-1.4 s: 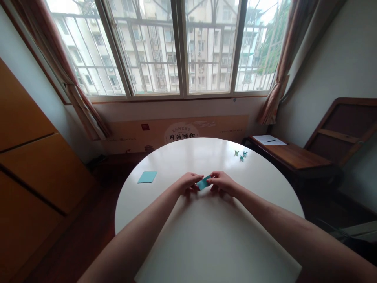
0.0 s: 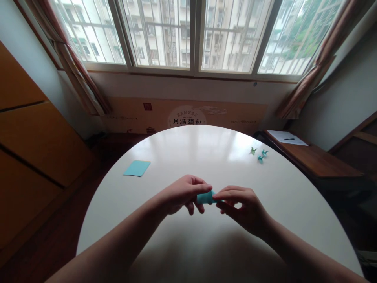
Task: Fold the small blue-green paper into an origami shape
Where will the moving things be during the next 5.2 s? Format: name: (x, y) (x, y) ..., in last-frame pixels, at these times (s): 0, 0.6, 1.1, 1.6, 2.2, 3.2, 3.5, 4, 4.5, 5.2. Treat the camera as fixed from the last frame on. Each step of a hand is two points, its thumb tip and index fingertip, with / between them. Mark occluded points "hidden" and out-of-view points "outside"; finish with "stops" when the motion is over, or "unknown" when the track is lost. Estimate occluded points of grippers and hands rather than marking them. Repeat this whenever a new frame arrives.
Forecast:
folded blue-green origami paper: (206, 197) (207, 199) (207, 200) (209, 198) (209, 202) (209, 203) (208, 202) (209, 201) (211, 201) (214, 195)
right hand: (219, 206)/(213, 202) (218, 203)/(218, 198) (217, 203)/(216, 199) (220, 203)/(218, 198) (220, 202)/(218, 199) (219, 203)/(217, 198) (217, 204)/(217, 199) (217, 204)/(218, 199) (218, 200)/(217, 201) (221, 196)/(220, 199)

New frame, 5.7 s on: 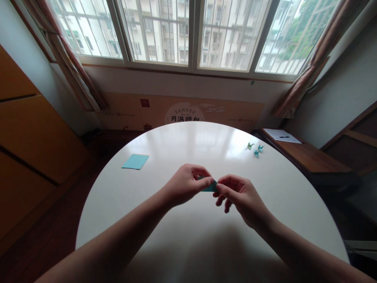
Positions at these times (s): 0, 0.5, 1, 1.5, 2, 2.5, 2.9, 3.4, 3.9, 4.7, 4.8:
folded blue-green origami paper: (210, 186) (210, 186) (207, 189) (206, 192) (210, 198) (213, 202) (209, 193) (211, 180) (220, 167) (217, 178) (218, 180)
left hand: (215, 181)/(213, 186) (215, 180)/(213, 185) (213, 182)/(211, 186) (213, 184)/(209, 188) (217, 190)/(213, 195) (222, 194)/(217, 198) (213, 184)/(210, 187) (213, 175)/(210, 178) (211, 168)/(206, 179) (215, 184)/(213, 186) (216, 185)/(214, 188)
right hand: (216, 185)/(215, 189) (215, 184)/(214, 189) (214, 185)/(212, 190) (213, 189)/(215, 191) (215, 193)/(217, 194) (218, 197)/(220, 200) (224, 199)/(225, 199) (219, 185)/(218, 180) (226, 174)/(229, 178) (219, 181)/(220, 170) (218, 182)/(218, 176)

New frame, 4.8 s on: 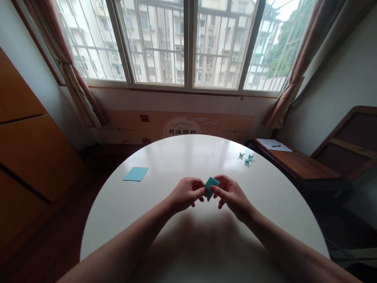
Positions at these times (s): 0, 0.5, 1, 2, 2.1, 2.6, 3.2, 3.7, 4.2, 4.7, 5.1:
folded blue-green origami paper: (211, 186) (215, 181) (213, 185) (214, 206) (216, 206) (215, 209) (211, 205) (212, 211) (208, 194) (217, 191) (214, 202)
left hand: (209, 191)/(208, 194) (210, 189)/(209, 190) (206, 190)/(207, 191) (206, 198)/(205, 200) (207, 197)/(206, 200) (212, 197)/(208, 200) (210, 193)/(206, 198) (212, 198)/(207, 202) (204, 183)/(201, 187) (199, 176)/(197, 180) (207, 196)/(206, 197)
right hand: (210, 188)/(211, 184) (213, 183)/(215, 186) (211, 186)/(210, 189) (209, 199)/(210, 199) (210, 198)/(212, 200) (208, 198)/(212, 200) (207, 197)/(210, 200) (210, 202)/(212, 205) (213, 191)/(214, 193) (213, 183)/(215, 190) (208, 196)/(210, 200)

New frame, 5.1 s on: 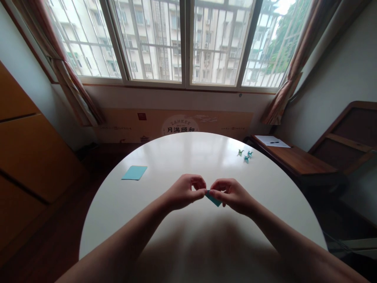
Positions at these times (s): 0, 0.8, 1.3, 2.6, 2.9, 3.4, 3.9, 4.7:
folded blue-green origami paper: (214, 198) (208, 191) (203, 178) (210, 182) (210, 184) (212, 180) (206, 188) (204, 191)
left hand: (206, 193)/(206, 194) (208, 178)/(213, 188) (207, 179)/(202, 171) (214, 183)/(201, 183) (215, 184)/(205, 189) (211, 183)/(211, 189) (209, 182)/(208, 190) (207, 185)/(207, 192)
right hand: (208, 193)/(209, 197) (214, 189)/(212, 191) (217, 180)/(214, 180) (210, 182)/(206, 178) (209, 184)/(205, 177) (210, 183)/(213, 184) (212, 190)/(210, 186) (209, 191)/(210, 187)

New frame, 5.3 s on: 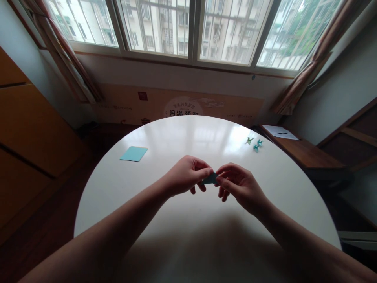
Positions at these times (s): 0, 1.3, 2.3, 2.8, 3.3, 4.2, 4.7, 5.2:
folded blue-green origami paper: (210, 178) (211, 178) (214, 181) (216, 184) (217, 186) (210, 173) (217, 186) (214, 176)
left hand: (214, 173)/(215, 181) (214, 171)/(214, 179) (215, 174)/(215, 182) (216, 177)/(217, 182) (217, 178)/(217, 184) (210, 163)/(209, 170) (219, 176)/(217, 184) (213, 168)/(211, 175)
right hand: (216, 180)/(217, 176) (218, 181)/(214, 174) (216, 177)/(218, 181) (216, 180)/(218, 183) (217, 182)/(217, 183) (226, 182)/(229, 182) (221, 185)/(222, 187) (223, 176)/(225, 178)

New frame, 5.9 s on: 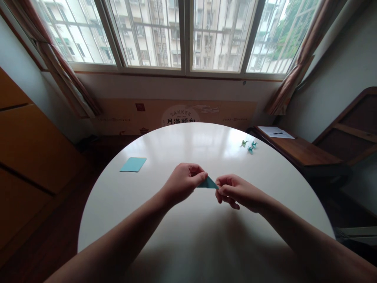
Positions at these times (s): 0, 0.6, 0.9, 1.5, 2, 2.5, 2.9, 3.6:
folded blue-green origami paper: (208, 183) (215, 178) (216, 186) (211, 179) (211, 183) (213, 184) (214, 185) (221, 175)
left hand: (207, 173)/(206, 180) (213, 169)/(212, 174) (218, 175)/(216, 179) (213, 176)/(211, 180) (212, 179)/(210, 182) (212, 183)/(209, 186) (210, 184)/(210, 186) (214, 182)/(212, 176)
right hand: (221, 194)/(221, 194) (213, 176)/(205, 180) (213, 181)/(205, 180) (213, 176)/(213, 177) (211, 179)/(211, 180) (211, 181)/(210, 182) (212, 179)/(211, 181) (222, 166)/(222, 171)

